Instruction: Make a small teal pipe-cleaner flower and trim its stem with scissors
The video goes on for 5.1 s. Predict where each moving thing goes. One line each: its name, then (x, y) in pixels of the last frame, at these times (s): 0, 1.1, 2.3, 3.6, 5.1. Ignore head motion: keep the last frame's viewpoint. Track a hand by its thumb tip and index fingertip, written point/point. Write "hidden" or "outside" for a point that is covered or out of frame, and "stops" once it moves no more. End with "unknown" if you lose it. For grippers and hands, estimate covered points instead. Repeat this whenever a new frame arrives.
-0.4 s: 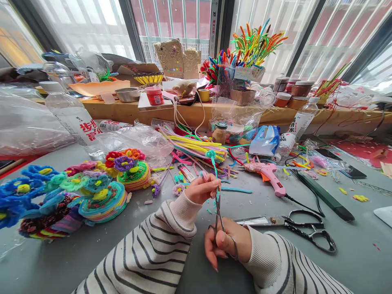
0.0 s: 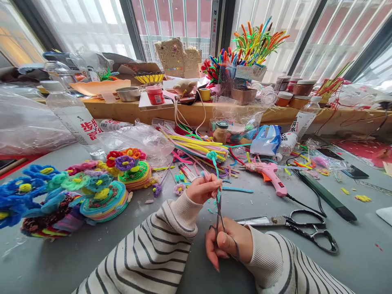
teal pipe-cleaner flower: (217, 173) (211, 166) (215, 168) (214, 165) (209, 181)
small metal scissors: (219, 216) (220, 215) (220, 217) (222, 217) (235, 203)
left hand: (223, 183)/(215, 189) (221, 179)/(214, 183) (223, 182)/(213, 188) (221, 179)/(214, 187) (209, 167)/(207, 173)
right hand: (218, 237)/(218, 271) (210, 230)/(220, 269) (226, 234)/(222, 276) (209, 228)/(224, 272) (231, 201)/(210, 235)

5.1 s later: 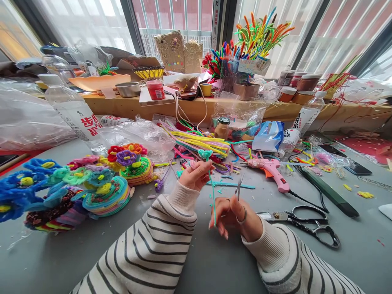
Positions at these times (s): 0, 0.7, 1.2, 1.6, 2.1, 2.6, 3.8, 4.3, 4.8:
teal pipe-cleaner flower: (211, 176) (217, 188) (215, 183) (217, 188) (219, 189) (218, 187) (206, 174) (204, 173) (218, 180)
small metal scissors: (238, 198) (219, 213) (220, 210) (219, 213) (221, 213) (225, 210) (232, 201) (238, 202) (247, 199)
left hand: (212, 163)/(209, 169) (223, 173)/(216, 182) (217, 168)/(212, 175) (223, 172)/(216, 179) (224, 174)/(217, 183) (223, 172)/(216, 178) (209, 176)/(203, 185) (205, 175)/(199, 183) (224, 177)/(220, 179)
right hand: (233, 196)/(212, 229) (224, 234)/(212, 270) (210, 224)/(221, 265) (223, 232)/(211, 265) (217, 231)/(218, 267) (220, 221)/(221, 261) (222, 203)/(221, 247) (221, 213)/(220, 245) (223, 194)/(218, 202)

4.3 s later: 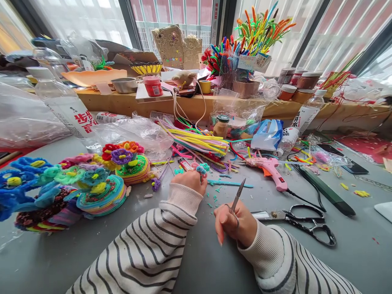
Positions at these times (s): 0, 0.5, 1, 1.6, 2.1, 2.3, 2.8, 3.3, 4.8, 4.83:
teal pipe-cleaner flower: (202, 172) (216, 179) (214, 179) (215, 171) (217, 167) (216, 169) (218, 173) (220, 175) (216, 176) (216, 176)
small metal scissors: (236, 202) (246, 198) (245, 200) (247, 199) (249, 198) (248, 196) (221, 213) stops
left hand: (204, 174)/(197, 182) (222, 177)/(218, 178) (219, 171)/(213, 176) (220, 170)/(217, 173) (222, 175)/(219, 178) (221, 173)/(218, 177) (222, 175)/(217, 181) (223, 178)/(217, 184) (217, 169)/(214, 174) (216, 169)/(214, 174)
right hand: (218, 213)/(218, 245) (221, 194)/(216, 201) (218, 197)/(217, 192) (221, 195)/(214, 201) (222, 193)/(216, 202) (225, 192)/(214, 205) (224, 234)/(204, 258) (218, 237)/(203, 263) (207, 228)/(219, 268) (207, 228)/(219, 268)

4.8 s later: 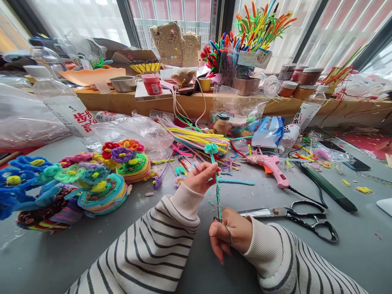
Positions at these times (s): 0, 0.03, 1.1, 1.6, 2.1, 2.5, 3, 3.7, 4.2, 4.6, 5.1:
teal pipe-cleaner flower: (216, 173) (216, 173) (221, 177) (222, 181) (219, 176) (218, 175) (215, 175) (221, 178) (217, 175) (218, 177) (222, 182)
small metal scissors: (220, 210) (220, 210) (222, 211) (223, 213) (223, 211) (222, 210) (222, 215) (222, 210) (223, 209) (222, 214) (229, 205)
left hand: (217, 166)/(215, 172) (217, 166)/(215, 172) (224, 172)/(222, 179) (225, 175)/(221, 183) (223, 171)/(219, 178) (222, 170)/(218, 175) (218, 168)/(214, 175) (223, 172)/(219, 180) (218, 168)/(217, 175) (220, 169)/(217, 176) (223, 174)/(222, 181)
right hand: (208, 225)/(221, 264) (208, 225)/(221, 265) (221, 232)/(213, 265) (230, 245)/(219, 267) (226, 222)/(217, 265) (219, 225)/(219, 269) (215, 238)/(217, 272) (220, 224)/(223, 262) (222, 225)/(228, 258) (217, 240)/(227, 263) (219, 216)/(227, 253)

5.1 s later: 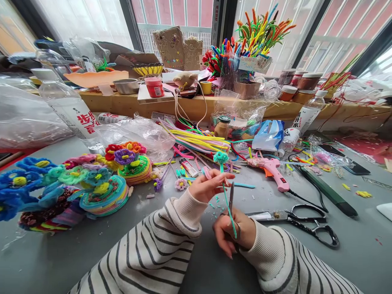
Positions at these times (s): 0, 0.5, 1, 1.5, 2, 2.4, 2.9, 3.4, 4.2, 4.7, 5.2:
teal pipe-cleaner flower: (224, 185) (233, 198) (224, 186) (199, 164) (220, 179) (216, 182) (224, 195) (221, 197) (223, 196) stops
small metal scissors: (230, 207) (235, 204) (227, 203) (246, 192) (241, 195) (242, 195) (224, 212) (222, 215) (226, 212) (224, 214) (224, 215)
left hand: (225, 177)/(224, 184) (235, 190)/(236, 198) (225, 179)/(225, 185) (203, 158)/(203, 162) (222, 172)/(222, 175) (214, 166)/(213, 167) (224, 175)/(221, 181) (226, 177)/(222, 180) (224, 176)/(219, 181) (228, 181)/(220, 183) (229, 181)/(221, 183)
right hand: (221, 219)/(228, 257) (215, 211)/(218, 242) (223, 210)/(212, 240) (226, 190)/(216, 197) (221, 195)/(216, 205) (222, 196)/(216, 210) (235, 241)/(208, 261) (221, 240)/(216, 266) (229, 232)/(216, 268) (229, 239)/(216, 269) (220, 232)/(213, 269)

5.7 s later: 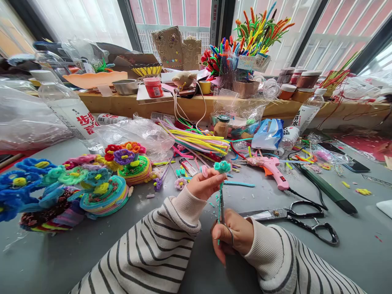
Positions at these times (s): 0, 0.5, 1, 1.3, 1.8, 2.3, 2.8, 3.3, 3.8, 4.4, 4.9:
teal pipe-cleaner flower: (221, 194) (229, 185) (234, 178) (231, 180) (234, 187) (235, 191) (233, 187) (231, 185) (231, 190) stops
small metal scissors: (222, 211) (229, 207) (231, 204) (235, 200) (234, 207) (235, 207) (233, 204) (231, 201) (232, 202) (231, 201) (235, 201)
left hand: (226, 177)/(219, 179) (227, 178)/(223, 181) (234, 185)/(228, 191) (234, 184)/(228, 191) (236, 192)/(230, 196) (237, 195)/(230, 200) (235, 191)/(228, 197) (231, 187)/(223, 196) (233, 191)/(226, 198) stops
right hand: (210, 228)/(223, 265) (214, 218)/(224, 257) (219, 205)/(223, 249) (232, 207)/(223, 246) (230, 220)/(221, 250) (232, 214)/(222, 244) (225, 209)/(225, 244) (220, 208)/(224, 253) (226, 208)/(216, 246) (221, 206)/(225, 247) (231, 206)/(225, 250)

